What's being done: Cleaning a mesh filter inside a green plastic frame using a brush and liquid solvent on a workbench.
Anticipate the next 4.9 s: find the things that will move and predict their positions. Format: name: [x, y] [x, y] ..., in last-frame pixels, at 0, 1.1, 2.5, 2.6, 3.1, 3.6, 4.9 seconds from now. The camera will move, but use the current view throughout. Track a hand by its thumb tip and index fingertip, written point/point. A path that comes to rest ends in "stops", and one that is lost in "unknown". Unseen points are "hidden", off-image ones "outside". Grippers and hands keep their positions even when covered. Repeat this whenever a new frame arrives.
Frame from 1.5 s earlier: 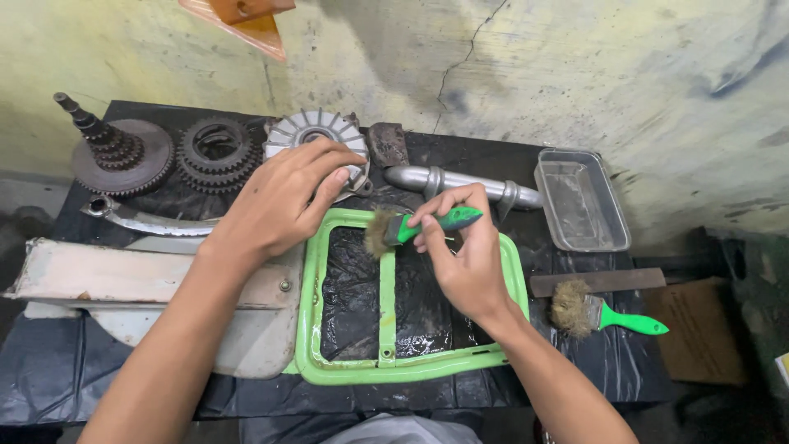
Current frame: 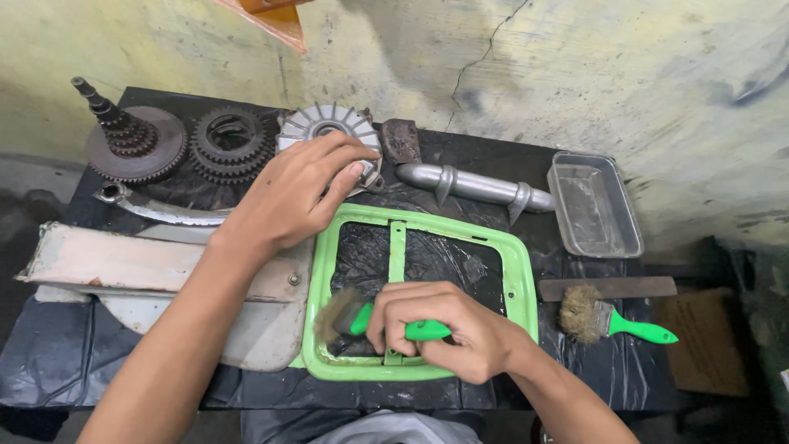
green-handled paintbrush: [380, 322] [379, 304] [380, 251] [385, 260] [387, 244] [651, 151] [565, 205]
right hand: [422, 339]/[417, 354] [428, 333]/[434, 321] [397, 285]/[398, 290] [415, 283]/[413, 285] [398, 271]/[400, 266] [679, 120]/[688, 123] [592, 173]/[593, 173]

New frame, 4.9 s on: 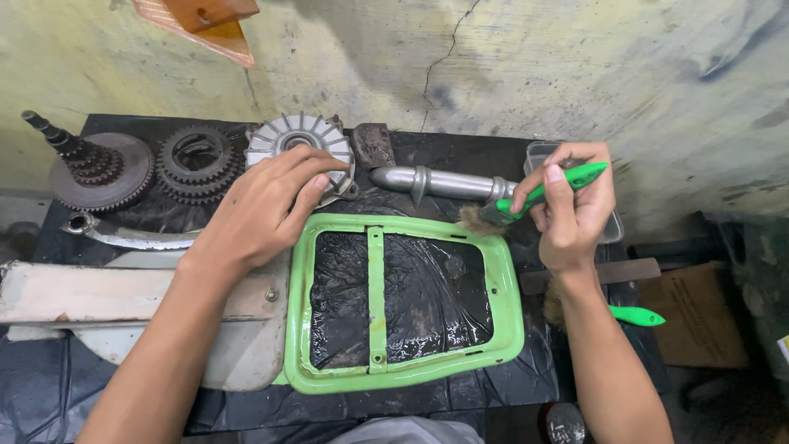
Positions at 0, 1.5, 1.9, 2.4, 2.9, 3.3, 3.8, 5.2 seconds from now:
green-handled paintbrush: [530, 199] [489, 342] [566, 351] [555, 335] [520, 339] [501, 344] [485, 336] [406, 250]
left hand: [325, 179]/[344, 169] [327, 180]/[346, 170] [327, 180]/[346, 172] [327, 180]/[344, 170] [326, 179]/[345, 170] [326, 178]/[346, 167] [326, 178]/[345, 169] [329, 197]/[345, 168]
right hand: [552, 165]/[554, 164] [503, 336]/[497, 342] [614, 325]/[607, 327] [605, 331]/[592, 335] [551, 324]/[549, 334] [534, 329]/[529, 341] [508, 318]/[499, 327] [434, 230]/[423, 226]

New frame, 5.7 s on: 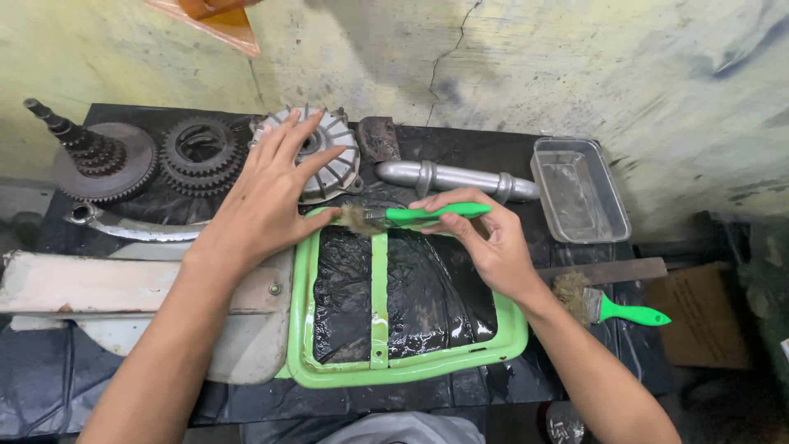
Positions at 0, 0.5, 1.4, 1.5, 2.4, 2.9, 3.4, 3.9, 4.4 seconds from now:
green-handled paintbrush: [409, 217] [415, 244] [420, 231] [415, 256] [419, 254] [415, 255] [410, 263] [415, 252] [423, 220]
left hand: [336, 213]/[342, 147] [321, 210]/[329, 173] [325, 213]/[332, 174] [325, 214]/[332, 175] [327, 214]/[333, 175] [327, 212]/[334, 174] [327, 213]/[332, 173] [326, 214]/[333, 173] [313, 198]/[331, 173]
right hand: [443, 217]/[430, 212] [451, 220]/[432, 229] [459, 210]/[437, 218] [451, 227]/[432, 242] [449, 213]/[436, 217] [444, 215]/[434, 209] [435, 219]/[427, 217] [443, 211]/[435, 207] [451, 216]/[443, 211]

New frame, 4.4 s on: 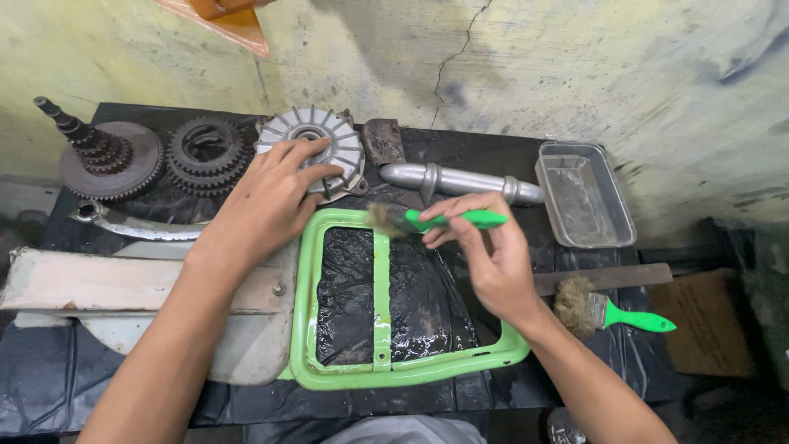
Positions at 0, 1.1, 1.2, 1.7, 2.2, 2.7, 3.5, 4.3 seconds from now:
green-handled paintbrush: [429, 222] [368, 266] [372, 260] [371, 252] [373, 289] [371, 330] [363, 306] [355, 319]
right hand: [457, 218]/[449, 212] [399, 282]/[389, 284] [404, 273]/[395, 275] [400, 269]/[390, 274] [412, 295]/[401, 300] [417, 331]/[411, 337] [407, 306]/[392, 302] [390, 277]/[371, 288]

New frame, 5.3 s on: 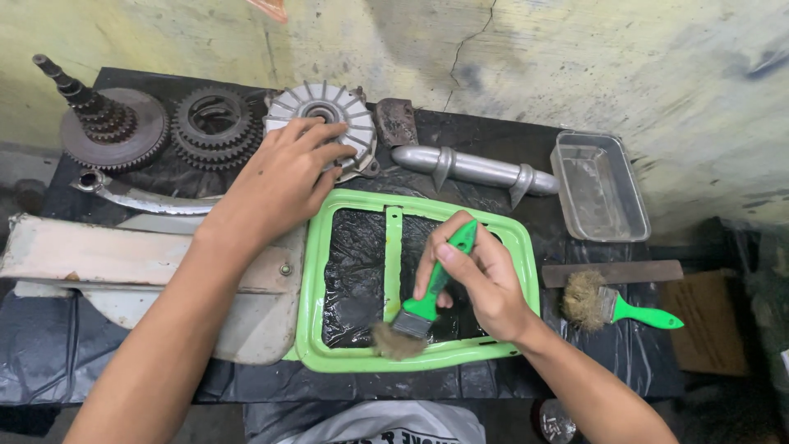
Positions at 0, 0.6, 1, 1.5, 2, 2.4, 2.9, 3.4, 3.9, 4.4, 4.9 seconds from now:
green-handled paintbrush: [425, 300] [397, 300] [426, 305] [451, 300] [492, 287] [491, 286] [540, 228] [551, 215] [518, 254] [530, 222] [533, 218]
right hand: [443, 248]/[430, 256] [433, 254]/[419, 262] [444, 250]/[430, 264] [458, 244]/[444, 262] [483, 235]/[473, 252] [490, 238]/[477, 255] [560, 185]/[550, 191] [582, 172]/[570, 179] [536, 201]/[520, 212] [563, 175]/[544, 185] [565, 173]/[547, 181]

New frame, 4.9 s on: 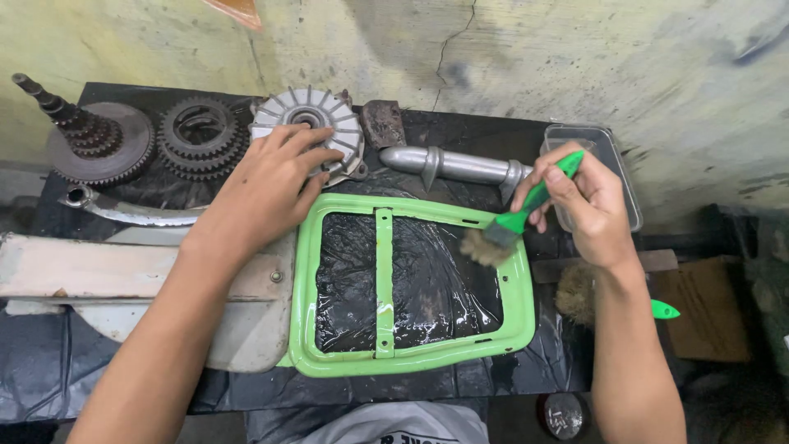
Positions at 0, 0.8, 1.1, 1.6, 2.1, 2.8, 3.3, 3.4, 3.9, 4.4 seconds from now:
green-handled paintbrush: [520, 215] [498, 200] [542, 200] [548, 203] [530, 246] [526, 230] [515, 263] [524, 262] [472, 278] [443, 288]
right hand: [549, 168]/[533, 176] [543, 166]/[524, 170] [573, 158]/[560, 167] [572, 152]/[558, 161] [519, 184]/[513, 197] [537, 173]/[523, 184] [495, 211]/[488, 222] [500, 210]/[492, 220] [457, 225]/[449, 238] [450, 234]/[436, 245]

